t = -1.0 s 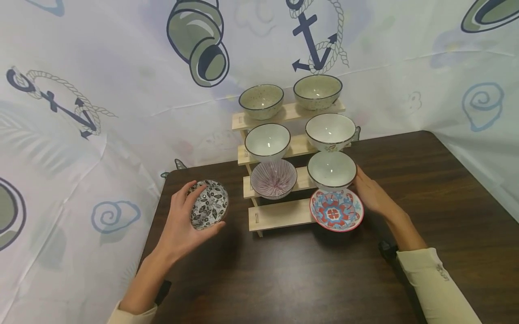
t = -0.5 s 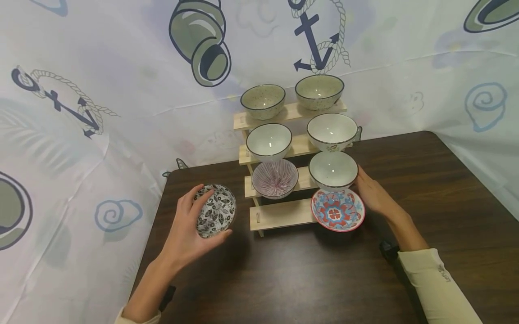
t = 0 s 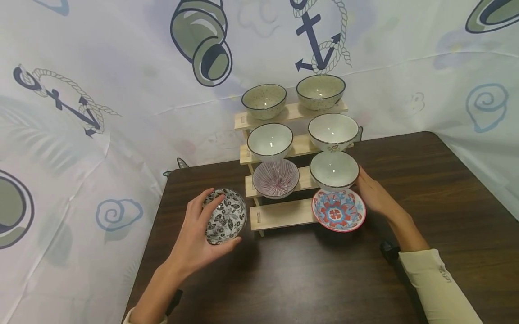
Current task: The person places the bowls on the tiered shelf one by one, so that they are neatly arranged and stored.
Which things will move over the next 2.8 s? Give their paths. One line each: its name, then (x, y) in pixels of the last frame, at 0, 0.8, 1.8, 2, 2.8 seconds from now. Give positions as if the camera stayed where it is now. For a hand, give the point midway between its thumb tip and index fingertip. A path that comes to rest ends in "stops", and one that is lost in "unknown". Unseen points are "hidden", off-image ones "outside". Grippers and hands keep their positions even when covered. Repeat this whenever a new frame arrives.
black and white floral patterned bowl: (225, 216) (241, 225) (266, 225) (270, 225) (285, 218)
left hand: (225, 218) (243, 229) (268, 230) (271, 229) (283, 222)

